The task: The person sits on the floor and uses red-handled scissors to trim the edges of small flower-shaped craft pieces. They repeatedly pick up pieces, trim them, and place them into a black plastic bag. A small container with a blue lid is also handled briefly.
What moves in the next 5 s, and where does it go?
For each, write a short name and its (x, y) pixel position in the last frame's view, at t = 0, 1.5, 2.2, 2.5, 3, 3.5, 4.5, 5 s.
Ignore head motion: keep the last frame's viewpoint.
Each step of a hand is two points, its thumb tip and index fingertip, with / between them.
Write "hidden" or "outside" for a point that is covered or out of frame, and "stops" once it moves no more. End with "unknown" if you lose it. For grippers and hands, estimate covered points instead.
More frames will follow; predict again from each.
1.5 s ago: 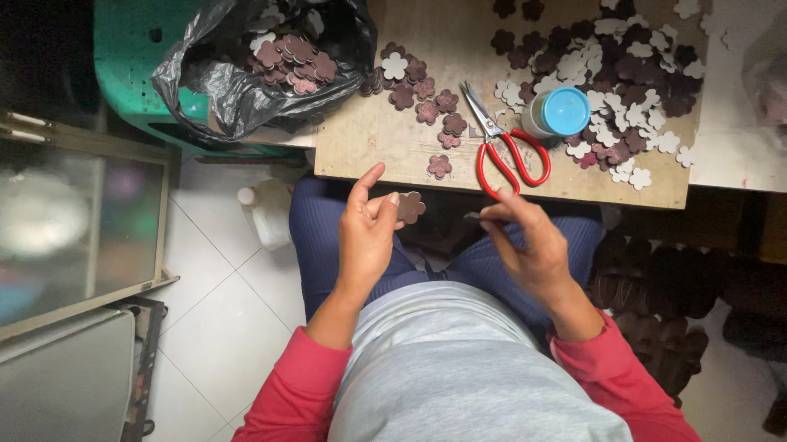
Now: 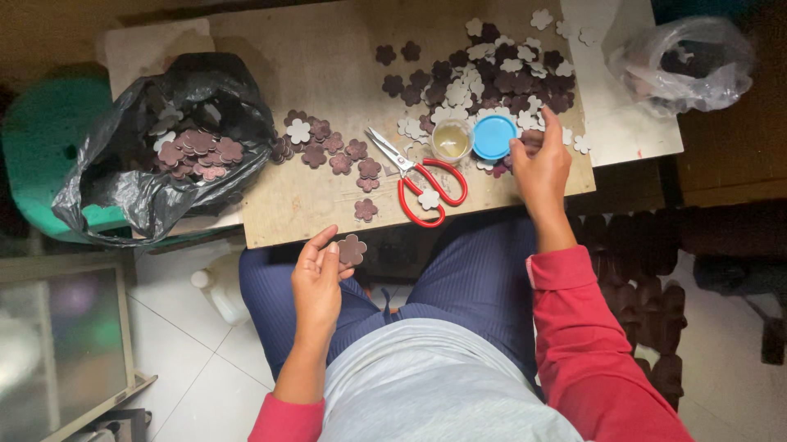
brown flower cutout: (352, 250) (315, 217) stops
brown flower cutout with white back: (428, 198) (432, 198) (434, 222) (426, 235) (422, 242) (417, 242) stops
left hand: (334, 246)/(336, 228) (435, 210)/(427, 184) (435, 219)/(436, 200) (416, 233)/(421, 207) (408, 239)/(407, 209) (404, 241)/(395, 212) stops
right hand: (514, 141)/(544, 108) (494, 163)/(487, 166) (473, 227)/(455, 224) (457, 244)/(440, 239) (436, 258)/(425, 242) (432, 266)/(414, 250) (498, 258)/(475, 263) (451, 248)/(475, 195)

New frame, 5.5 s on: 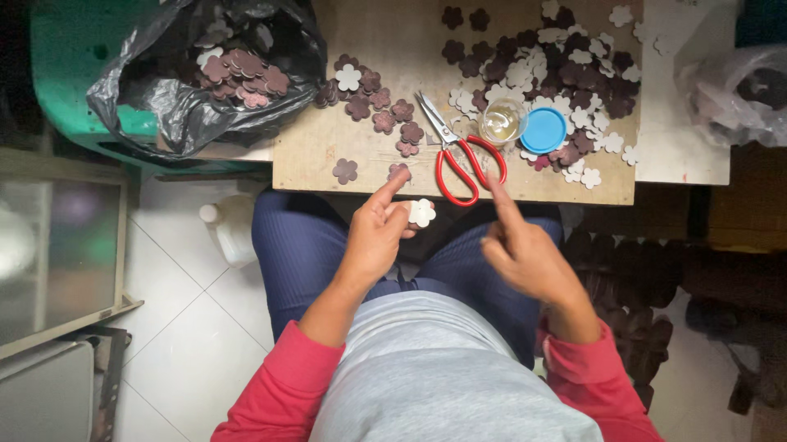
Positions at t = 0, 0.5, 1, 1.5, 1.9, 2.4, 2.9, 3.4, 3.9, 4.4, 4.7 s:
brown flower cutout: (346, 171) (346, 171) (346, 171) (346, 171) (346, 171) (348, 169) (387, 211) (397, 242) (406, 250) stops
brown flower cutout with white back: (422, 212) (420, 225) (439, 206) (427, 224) (429, 222) (424, 214) (421, 229) (406, 245) stops
left hand: (407, 207)/(406, 172) (408, 217)/(415, 187) (369, 212)/(372, 183) (356, 230)/(361, 201) (340, 197)/(335, 183) (352, 179)/(334, 160) (381, 211)/(387, 191) (376, 237)/(398, 219) (384, 245)/(405, 226) (386, 247)/(406, 230) (404, 259)/(408, 231)
right hand: (490, 244)/(503, 172) (436, 233)/(475, 188) (457, 211)/(506, 158) (445, 228)/(487, 176) (449, 226)/(489, 172) (435, 220)/(465, 158) (434, 226)/(456, 159) (421, 243)/(438, 169) (424, 249)/(444, 177) (422, 250)/(441, 178) (418, 249)/(438, 179)

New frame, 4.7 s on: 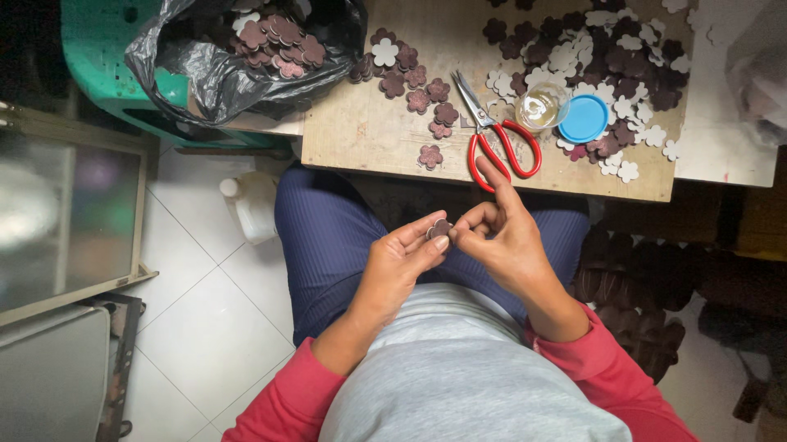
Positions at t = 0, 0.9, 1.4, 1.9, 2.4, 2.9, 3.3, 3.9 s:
left hand: (440, 241)/(444, 214) (430, 229)/(437, 209) (434, 231)/(441, 212) (439, 238)/(437, 212) (439, 244)/(436, 214) (444, 249)/(438, 213) (437, 239)/(437, 215) (438, 240)/(435, 218)

